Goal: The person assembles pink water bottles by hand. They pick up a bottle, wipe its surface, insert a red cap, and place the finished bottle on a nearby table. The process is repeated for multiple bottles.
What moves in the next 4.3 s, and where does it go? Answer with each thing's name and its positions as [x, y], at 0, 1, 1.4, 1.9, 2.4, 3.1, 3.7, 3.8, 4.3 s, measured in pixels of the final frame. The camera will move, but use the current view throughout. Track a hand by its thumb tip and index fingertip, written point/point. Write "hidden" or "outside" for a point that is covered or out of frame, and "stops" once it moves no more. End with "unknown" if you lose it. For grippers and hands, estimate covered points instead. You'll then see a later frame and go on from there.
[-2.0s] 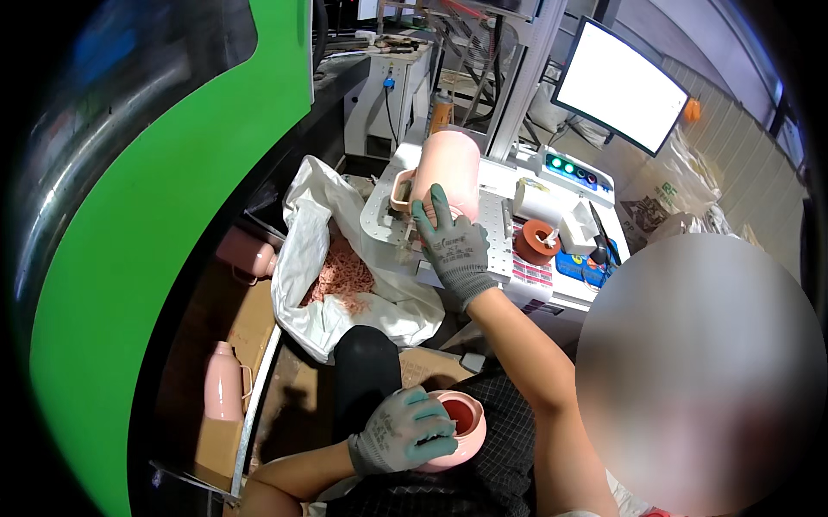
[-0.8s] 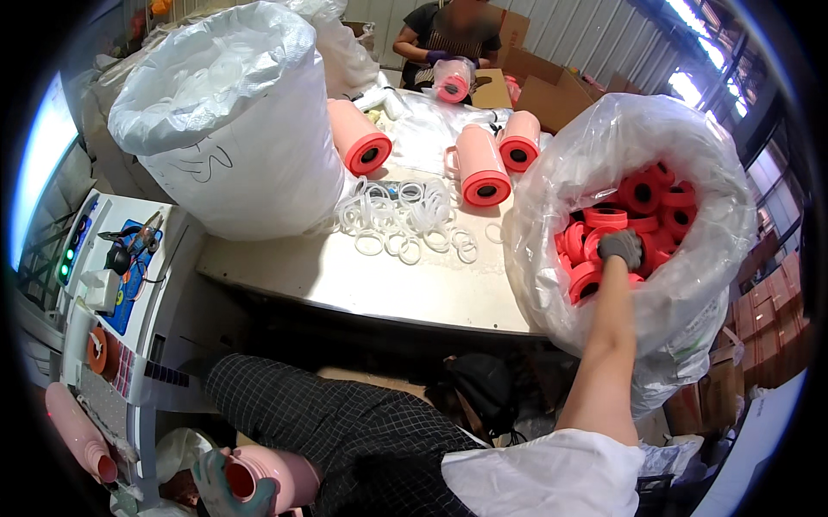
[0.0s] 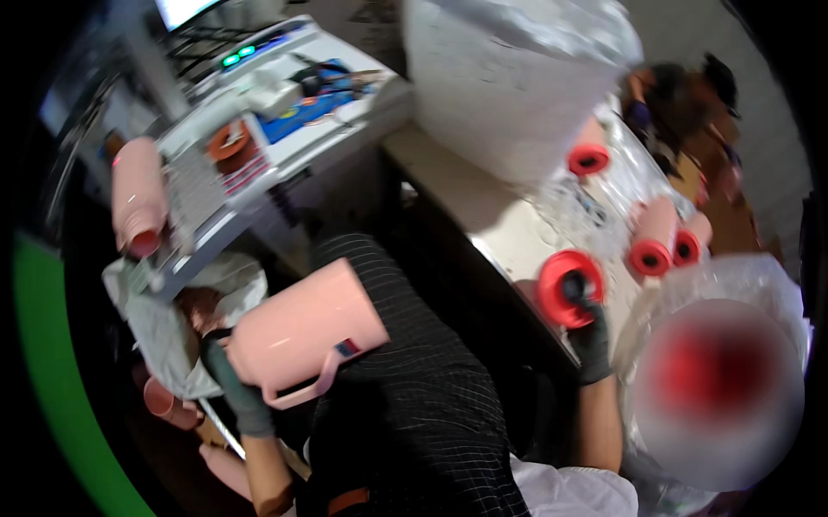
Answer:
pink bottle with handle: [304, 332] [338, 343] [340, 341] [344, 338] [348, 341] [598, 177] stops
pink bottle with handle: [228, 470] [228, 470] [228, 470] [228, 470] [228, 470] [228, 470] [243, 469] [246, 482] [199, 372]
red round cap: [569, 288] [417, 291] [428, 293] [432, 303] [437, 315] [579, 186] stops
left hand: [222, 356]/[227, 339] [264, 372]/[277, 368] [265, 372]/[262, 361] [264, 353]/[269, 347] [270, 348]/[271, 342] [289, 370]/[243, 363] [258, 474]/[265, 484] [253, 480]/[256, 490] [184, 436]/[176, 426]
right hand: [586, 304]/[580, 289] [402, 335]/[395, 284] [417, 325]/[407, 284] [430, 292]/[408, 224] [490, 271]/[450, 221] [577, 227]/[548, 223] [412, 188]/[391, 185] [365, 215]/[350, 216] [313, 272]/[304, 264]

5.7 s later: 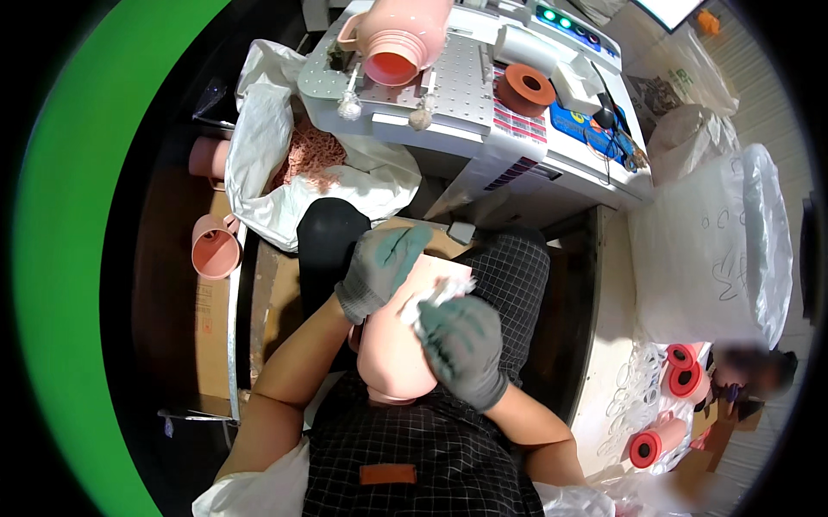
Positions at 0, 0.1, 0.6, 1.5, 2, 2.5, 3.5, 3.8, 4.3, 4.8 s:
pink bottle with handle: [406, 331] [407, 332] [405, 336] [409, 344] [418, 328] [407, 325] [440, 307] [453, 322] [432, 334] [444, 333]
crumpled white wipe: [433, 299] [422, 311] [442, 289] [443, 299] [560, 99] [516, 78] [531, 77] stops
left hand: [414, 249]/[422, 232] [420, 249]/[421, 245] [422, 250]/[424, 249] [431, 259]/[432, 256] [419, 251]/[421, 246] [414, 247]/[412, 249] [437, 374]/[468, 311] [481, 366]/[512, 289] [484, 382]/[529, 319] [466, 371]/[487, 300]
right hand: [424, 338]/[428, 329] [429, 335]/[429, 323] [434, 335]/[431, 319] [441, 337]/[436, 317] [554, 107]/[554, 106] [515, 75]/[531, 84] [482, 316]/[435, 298] [512, 357]/[510, 344] [508, 374]/[496, 357] [518, 375]/[516, 366]

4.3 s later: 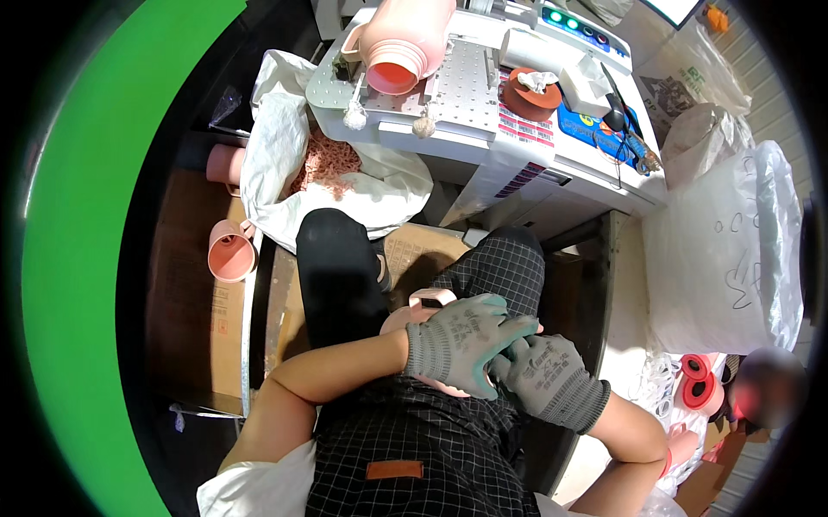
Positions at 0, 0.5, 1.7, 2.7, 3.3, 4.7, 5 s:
pink bottle with handle: [433, 339] [444, 339] [479, 326] [463, 322] [447, 337] [475, 343] [475, 343]
white sealing ring: hidden hidden [631, 374] [459, 345] [486, 309] hidden hidden
left hand: [487, 389]/[535, 326] [466, 377]/[490, 306] [473, 334]/[506, 261] [451, 358]/[460, 329] [462, 315]/[471, 300] [505, 175]/[503, 144] [528, 167]/[528, 150]
right hand: [512, 382]/[500, 364] [520, 383]/[519, 373] [631, 377]/[633, 380] [456, 370]/[473, 336] [455, 351]/[462, 341] [532, 180]/[524, 167] [523, 179]/[516, 164]

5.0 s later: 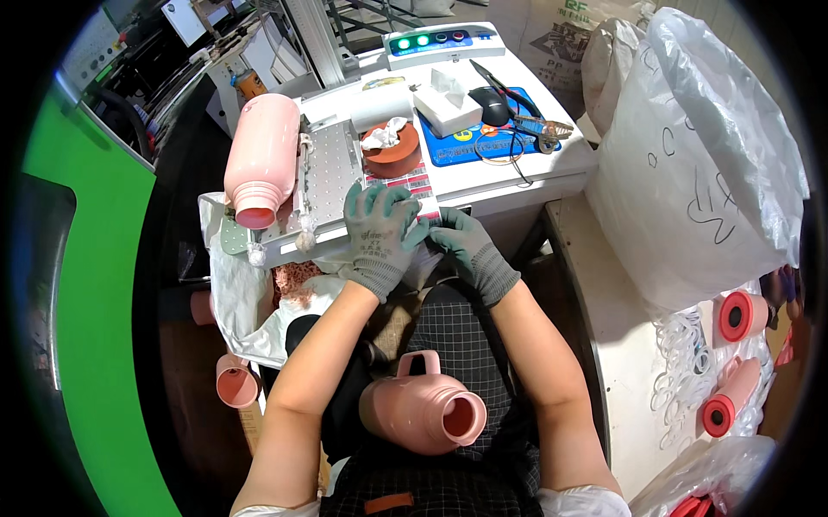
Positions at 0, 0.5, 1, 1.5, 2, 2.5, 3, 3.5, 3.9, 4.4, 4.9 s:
pink bottle with handle: [264, 156] [264, 156] [264, 156] [264, 156] [264, 156] [264, 156] [263, 326] [299, 443] [286, 425] [385, 392] [381, 413]
pink bottle with handle: [420, 412] [420, 412] [420, 412] [415, 404] [386, 407] [420, 362] [365, 159] [267, 148] [270, 156] stops
barcode sticker: [428, 221] [430, 224] [403, 279] [374, 339] [346, 397] [417, 296] [307, 114] hidden hidden hidden hidden
strip of barcode stickers: [417, 209] [417, 213] [399, 220] stops
left hand: [422, 221]/[413, 207] [421, 221]/[412, 215] [417, 329]/[411, 318] [387, 417]/[385, 404] [337, 399]/[341, 404] [286, 327]/[267, 307] [305, 380]/[296, 379] [332, 438]/[317, 439] [262, 415]/[256, 413] [303, 401]/[280, 374] [391, 362]/[382, 341]
right hand: [430, 231]/[421, 218] [429, 236]/[421, 222] [493, 279]/[482, 270] [473, 461]/[495, 397] [450, 455]/[453, 416] [494, 428]/[524, 351] [419, 255]/[429, 178] [282, 204]/[249, 189] [331, 258]/[338, 239] [444, 393]/[448, 318] [415, 194]/[421, 184]

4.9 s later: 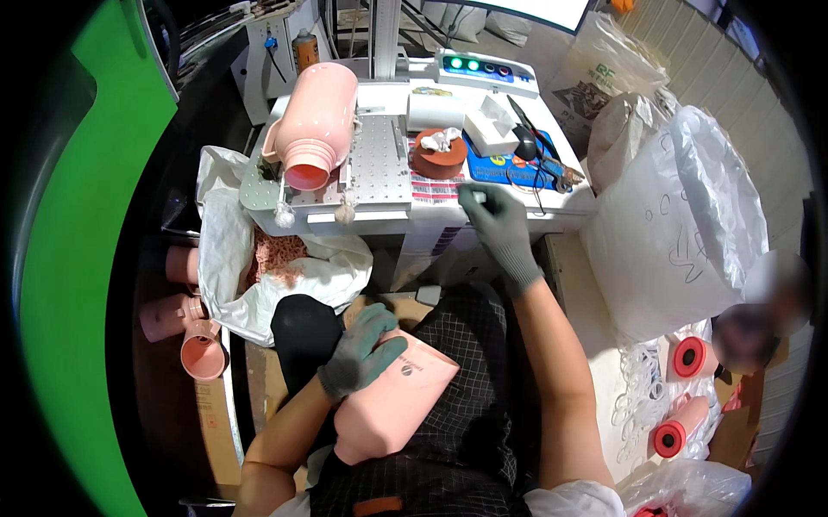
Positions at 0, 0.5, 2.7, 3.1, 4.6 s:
pink bottle with handle: [395, 396] [357, 395] [354, 399] [368, 392] [429, 396]
crumpled white wipe: [441, 140] [413, 251] [445, 145] hidden [439, 148]
left hand: [402, 348]/[395, 327] [353, 328]/[351, 327] [339, 344]/[338, 351] [325, 339]/[330, 334] [368, 391]/[365, 368]
right hand: [459, 198]/[460, 191] [424, 248]/[432, 243] [438, 147]/[447, 148] [414, 300]/[415, 267] [496, 390]/[513, 370]

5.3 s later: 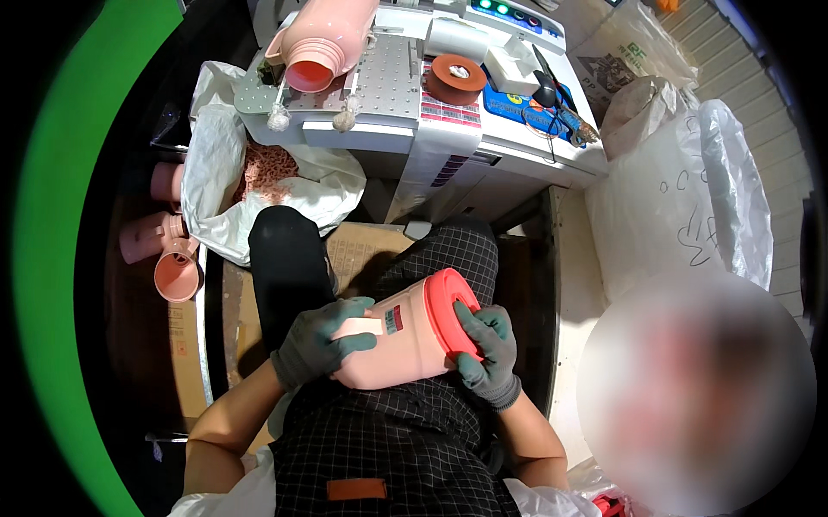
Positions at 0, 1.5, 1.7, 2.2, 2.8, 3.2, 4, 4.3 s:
pink bottle with handle: [395, 341] hidden hidden hidden [688, 351] stops
pink bottle with handle: [177, 270] [177, 270] [173, 272] [179, 299] [393, 322] [369, 306] [381, 321] [428, 319]
red round cap: [454, 314] hidden hidden hidden [673, 348] stops
left hand: [369, 342]/[367, 306] [285, 268]/[268, 248] [210, 270]/[187, 274] [160, 333]/[162, 318] [407, 365]/[396, 298] [435, 358]/[469, 302] [379, 364]/[375, 307] [401, 333]/[425, 281]
right hand: [445, 357]/[458, 312] [619, 350]/[630, 342] [632, 326]/[645, 317] [436, 266]/[437, 246] [399, 365]/[427, 306] [434, 354]/[441, 337] [408, 243]/[413, 227] [573, 352]/[581, 349]

